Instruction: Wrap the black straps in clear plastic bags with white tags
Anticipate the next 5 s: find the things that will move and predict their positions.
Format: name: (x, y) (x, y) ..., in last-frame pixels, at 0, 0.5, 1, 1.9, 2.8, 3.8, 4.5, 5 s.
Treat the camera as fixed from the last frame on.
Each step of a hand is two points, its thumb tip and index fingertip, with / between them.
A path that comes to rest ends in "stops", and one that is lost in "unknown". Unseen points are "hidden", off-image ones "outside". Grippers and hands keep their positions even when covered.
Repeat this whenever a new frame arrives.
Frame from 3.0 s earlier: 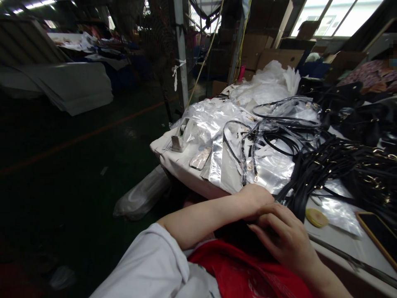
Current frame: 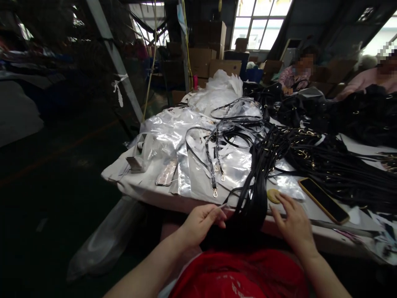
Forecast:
long clear plastic sleeve: (222, 208) (234, 218) (230, 218) (231, 214) (229, 224) (225, 222) (251, 225) (238, 234)
black strap with gold clasps: hidden hidden hidden hidden hidden (247, 188) (249, 196) (273, 183)
left hand: (220, 208)/(224, 221) (231, 218)/(236, 230) (219, 203)/(236, 222) (234, 228)/(227, 233) (232, 230)/(226, 235) (223, 221)/(224, 235) (248, 222)/(249, 234) (235, 233)/(236, 244)
right hand: (268, 210)/(269, 200) (251, 214)/(246, 202) (235, 213)/(239, 219) (232, 216)/(240, 224) (230, 219)/(235, 228) (251, 188)/(256, 190) (250, 174)/(241, 176) (263, 174)/(260, 189)

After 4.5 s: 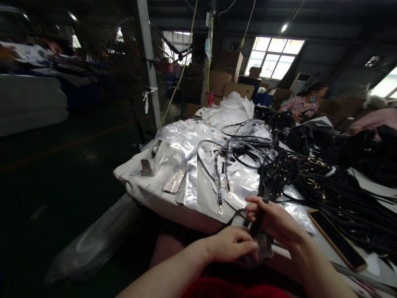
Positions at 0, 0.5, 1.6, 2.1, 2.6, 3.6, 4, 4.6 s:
long clear plastic sleeve: (261, 250) (247, 257) (220, 229) (218, 236) (220, 240) (231, 236) (233, 231) (237, 226)
black strap with gold clasps: (259, 217) (285, 208) (286, 213) (286, 216) (285, 219) (263, 217) (266, 212) (251, 217)
left hand: (259, 246)/(257, 260) (244, 255)/(243, 269) (217, 226)/(220, 233) (215, 235)/(218, 239) (221, 233)/(227, 235) (227, 228)/(227, 240) (227, 223)/(228, 234) (232, 216)/(231, 232)
right hand: (263, 195)/(252, 195) (275, 197)/(270, 211) (301, 205)/(288, 207) unknown

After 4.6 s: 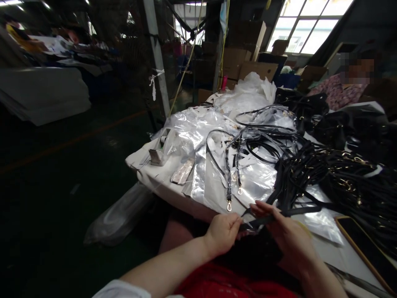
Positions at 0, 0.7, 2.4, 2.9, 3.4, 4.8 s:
long clear plastic sleeve: (247, 228) (243, 223) hidden hidden (251, 226) (266, 235)
black strap with gold clasps: (264, 221) (255, 219) hidden hidden (276, 206) (292, 209)
right hand: (272, 207)/(257, 203) (260, 207)/(249, 203) unknown

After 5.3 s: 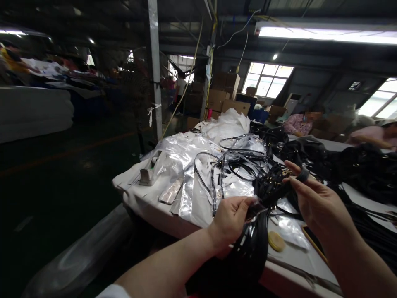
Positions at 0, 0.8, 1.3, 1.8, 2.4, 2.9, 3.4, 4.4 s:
long clear plastic sleeve: (254, 213) (276, 184) (264, 194) (278, 138) (294, 75) (236, 153) stops
black strap with gold clasps: (279, 192) (286, 162) (267, 193) (279, 137) (291, 76) (236, 153) stops
left hand: (254, 200)/(260, 213) (279, 162)/(278, 184) (265, 176)/(258, 197) unknown
right hand: (288, 178)/(284, 173) (281, 156)/(266, 156) (252, 201)/(237, 195) unknown

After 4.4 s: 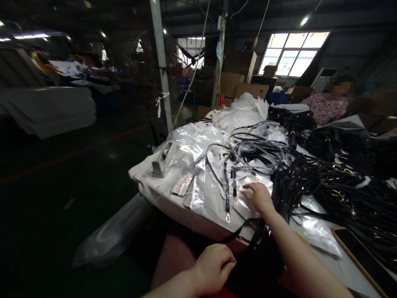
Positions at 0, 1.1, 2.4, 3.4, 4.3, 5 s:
long clear plastic sleeve: hidden (238, 238) (239, 242) (245, 258) (245, 259) (251, 259)
left hand: (232, 266)/(236, 269) (242, 235)/(243, 247) (238, 237)/(243, 247) (251, 265)/(249, 266) (247, 274)/(247, 277) (250, 267)/(247, 271)
right hand: (242, 190)/(243, 188) (244, 252)/(230, 256) (243, 249)/(238, 241) (246, 250)/(251, 263) (248, 258)/(245, 257) (247, 266)/(251, 246)

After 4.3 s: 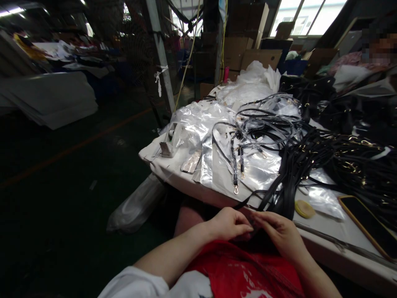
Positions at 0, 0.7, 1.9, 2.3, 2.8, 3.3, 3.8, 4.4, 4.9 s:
long clear plastic sleeve: (252, 221) (258, 220) (242, 222) (261, 223) (272, 248) (263, 231) (244, 215) (250, 220) (253, 214)
black strap with gold clasps: hidden hidden (287, 205) (290, 203) (318, 204) (311, 201) (304, 198) (292, 203) (275, 204)
left hand: (254, 232)/(254, 234) (257, 226)/(254, 230) (246, 210)/(242, 221) (258, 225)/(257, 234) (269, 251)/(261, 260) (264, 229)/(261, 241) (241, 214)/(243, 222) (251, 214)/(256, 223) (250, 208)/(255, 213)
right hand: (256, 220)/(252, 220) (255, 226)/(258, 211) (280, 207)/(286, 216) (282, 199)/(286, 210) (326, 194)/(315, 192) unknown

